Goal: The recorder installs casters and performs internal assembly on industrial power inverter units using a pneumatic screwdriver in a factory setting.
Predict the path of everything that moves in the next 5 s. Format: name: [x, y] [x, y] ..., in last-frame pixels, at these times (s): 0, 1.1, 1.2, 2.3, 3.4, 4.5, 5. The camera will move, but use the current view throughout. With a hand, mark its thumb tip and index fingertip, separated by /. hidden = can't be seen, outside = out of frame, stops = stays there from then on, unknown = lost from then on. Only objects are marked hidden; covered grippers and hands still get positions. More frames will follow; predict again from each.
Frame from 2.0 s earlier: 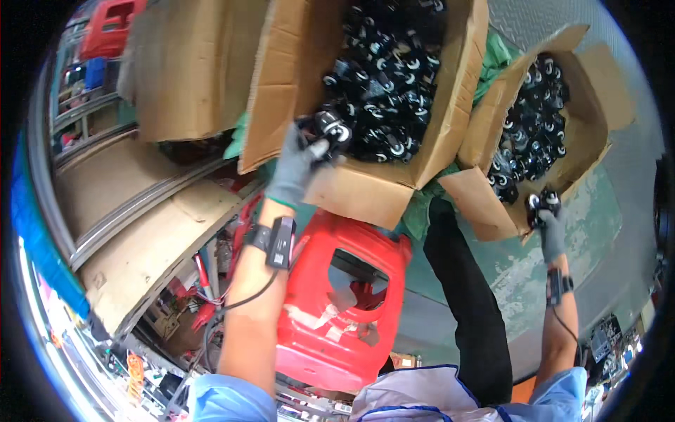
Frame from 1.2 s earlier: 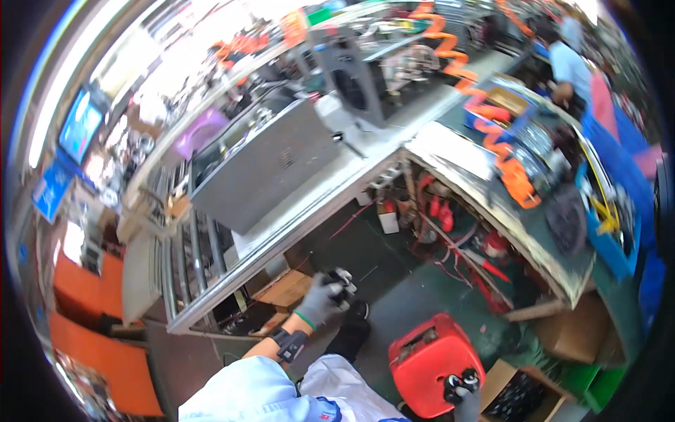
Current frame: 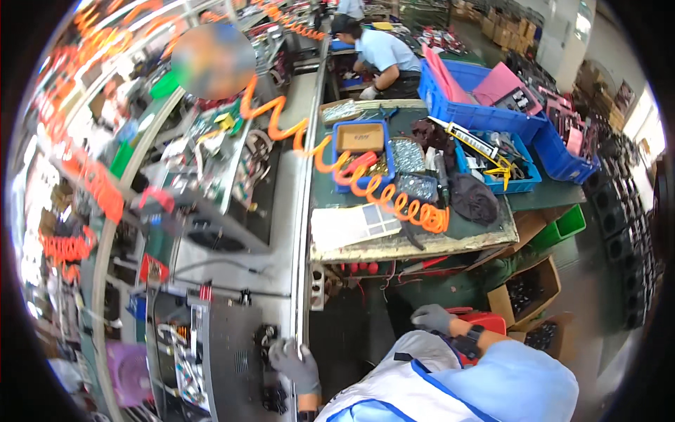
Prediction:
pneumatic screwdriver with orange coiled hose: [442, 177] [440, 169] [440, 168] [438, 174] [438, 174] [436, 283] [361, 394]
red plastic stool: [480, 327] [480, 327] [480, 327] [456, 353] [423, 351] stops
handful of brass-colored screws: hidden [376, 171] [376, 171] [348, 363] [344, 338] [339, 384] [312, 407]
left hand: [304, 346]/[292, 338] [380, 170]/[375, 170] [379, 169]/[374, 169] [352, 349]/[356, 355] [340, 329]/[349, 331] [328, 382]/[333, 375] [298, 408]/[305, 402]
right hand: [413, 320]/[410, 318] [436, 183]/[448, 167] [436, 183]/[448, 167] [448, 394]/[442, 401] [461, 256]/[459, 253] [429, 283]/[401, 270] [379, 400]/[343, 391]

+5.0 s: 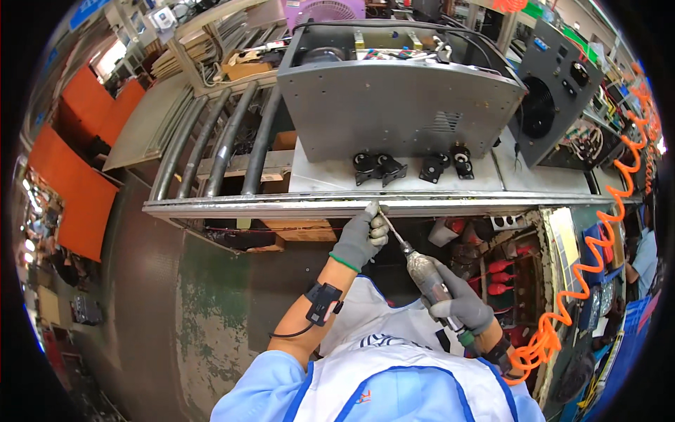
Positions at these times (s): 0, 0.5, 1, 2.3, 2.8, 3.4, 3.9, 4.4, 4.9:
black caster wheel: [365, 167] [365, 167] [367, 171] [323, 164] stops
pneumatic screwdriver with orange coiled hose: [432, 287] [412, 279] [438, 274] [356, 226] [354, 227] [353, 226] [346, 226] stops
handful of brass-colored screws: [374, 219] [355, 215] hidden hidden hidden hidden hidden hidden hidden
left hand: [373, 199]/[384, 210] [355, 197]/[367, 208] [355, 169]/[365, 158] [313, 161]/[304, 164] [313, 156]/[305, 159] [318, 150]/[310, 158] [319, 151]/[308, 158] [319, 150]/[308, 157] [299, 150]/[299, 155]
right hand: [435, 314]/[426, 261] [409, 305]/[412, 252] [436, 302]/[440, 247] [346, 241]/[365, 203] [343, 240]/[361, 204] [345, 239]/[356, 205] [336, 239]/[350, 208] [331, 236]/[348, 207] [334, 233]/[351, 203]

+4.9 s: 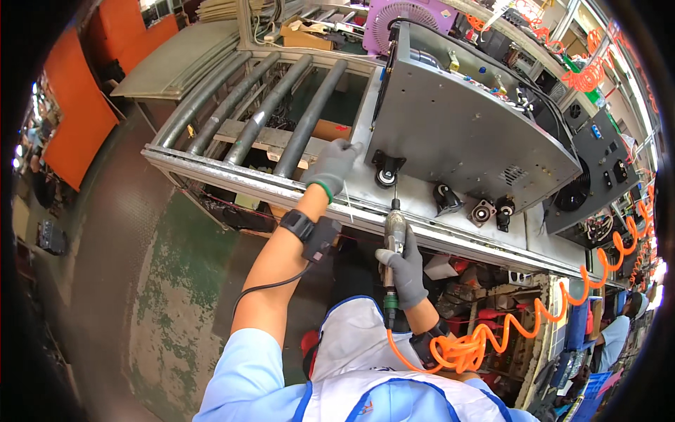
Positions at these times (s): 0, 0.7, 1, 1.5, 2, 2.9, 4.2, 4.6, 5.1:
pneumatic screwdriver with orange coiled hose: [393, 245] [391, 244] [394, 244] [397, 295] [406, 309] [414, 307] [392, 242] [380, 240] [384, 239]
handful of brass-colored screws: hidden hidden hidden [311, 206] [349, 222] [360, 222] [340, 214] [338, 212] [332, 206]
left hand: [360, 147]/[354, 152] [342, 180]/[341, 183] [321, 162]/[315, 167] [312, 185]/[317, 191] [350, 207]/[358, 213] [366, 203]/[374, 222] [343, 194]/[349, 197] [340, 192]/[347, 198] [336, 189]/[343, 193]
right hand: [383, 254]/[401, 224] [379, 252]/[397, 226] [381, 254]/[400, 225] [392, 313]/[390, 272] [406, 335]/[402, 285] [416, 330]/[407, 282] [381, 252]/[404, 223] [363, 249]/[397, 222] [371, 247]/[394, 219]

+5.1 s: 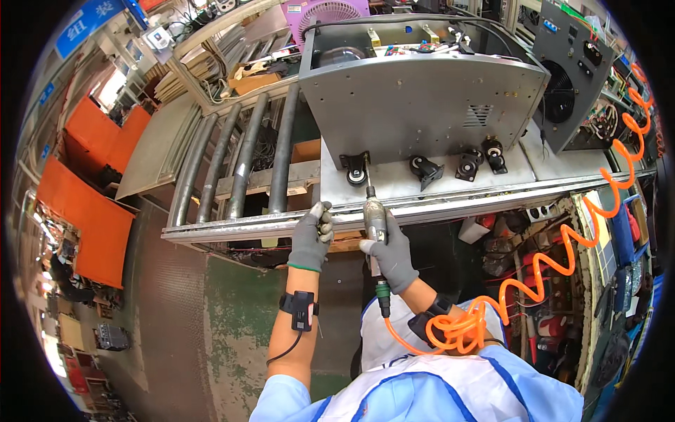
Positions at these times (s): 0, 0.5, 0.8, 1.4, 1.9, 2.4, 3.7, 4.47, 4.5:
pneumatic screwdriver with orange coiled hose: [376, 232] [382, 229] [384, 243] [392, 252] [377, 234] [348, 231] [362, 251] [356, 238] [356, 238]
handful of brass-colored screws: [323, 220] [326, 214] [335, 193] [337, 186] [333, 194] [311, 208] [330, 188] [319, 195] [319, 195]
left hand: [319, 205]/[328, 206] [323, 195]/[332, 198] [330, 176]/[339, 179] [336, 170]/[344, 178] [330, 179]/[335, 178] [308, 192]/[313, 191] [330, 175]/[335, 177] [313, 178]/[321, 180] [312, 177]/[320, 180]
right hand: [364, 244]/[381, 210] [369, 243]/[383, 209] [372, 260]/[392, 219] [386, 273]/[389, 225] [366, 254]/[380, 213] [337, 243]/[354, 212] [352, 265]/[367, 225] [343, 250]/[359, 218] [344, 250]/[359, 218]

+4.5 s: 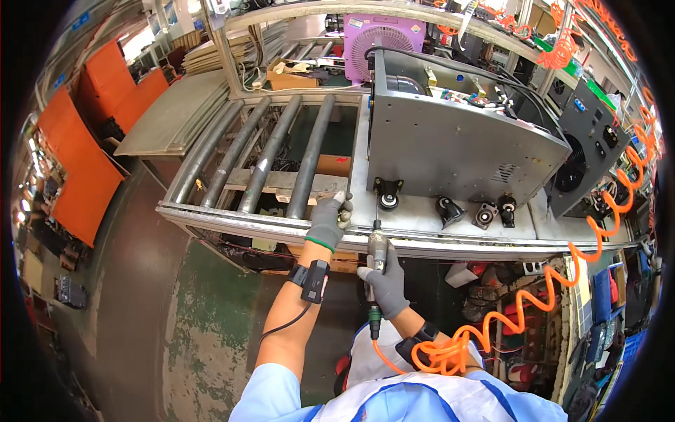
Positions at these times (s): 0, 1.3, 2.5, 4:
black caster wheel: [449, 212] [449, 212] [441, 210] [400, 127]
pneumatic screwdriver with orange coiled hose: [376, 261] [449, 299] [508, 289] [437, 228]
handful of brass-colored screws: [343, 211] [392, 218] hidden hidden
left hand: [341, 192]/[347, 197] [397, 198]/[400, 211] [429, 200]/[431, 198] [386, 127]/[389, 128]
right hand: [364, 270]/[380, 242] [441, 319]/[445, 267] [505, 310]/[504, 261] [431, 238]/[432, 199]

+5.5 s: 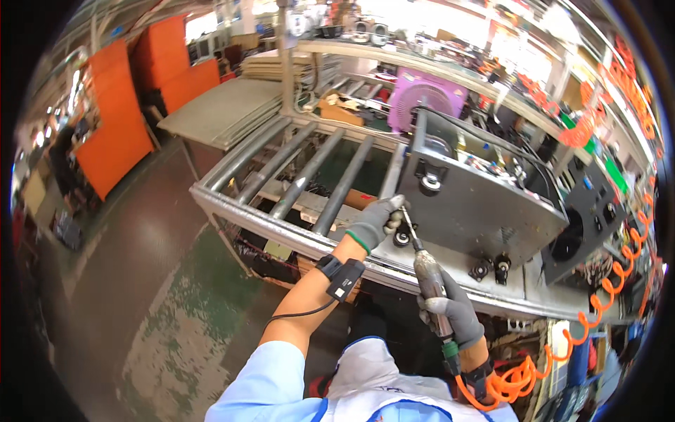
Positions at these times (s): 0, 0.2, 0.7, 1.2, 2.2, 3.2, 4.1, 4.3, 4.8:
pneumatic screwdriver with orange coiled hose: [432, 289] [431, 287] [420, 281] [412, 254] [413, 282] [418, 249] [411, 234] [413, 238] [418, 298]
handful of brass-colored screws: [397, 212] [393, 211] [391, 206] [383, 229] [379, 198] [381, 225] [372, 236] [369, 233] [374, 212]
left hand: [400, 197]/[404, 207] [397, 195]/[403, 204] [398, 192]/[403, 203] [381, 224]/[385, 217] [384, 179]/[388, 193] [381, 221]/[386, 213] [366, 221]/[375, 227] [370, 215]/[376, 224] [377, 191]/[380, 204]
right hand: [432, 306]/[428, 268] [429, 304]/[425, 265] [415, 298]/[417, 261] [410, 258]/[413, 236] [405, 296]/[409, 259] [409, 259]/[418, 229] [405, 228]/[407, 213] [404, 236]/[408, 216] [412, 314]/[409, 271]

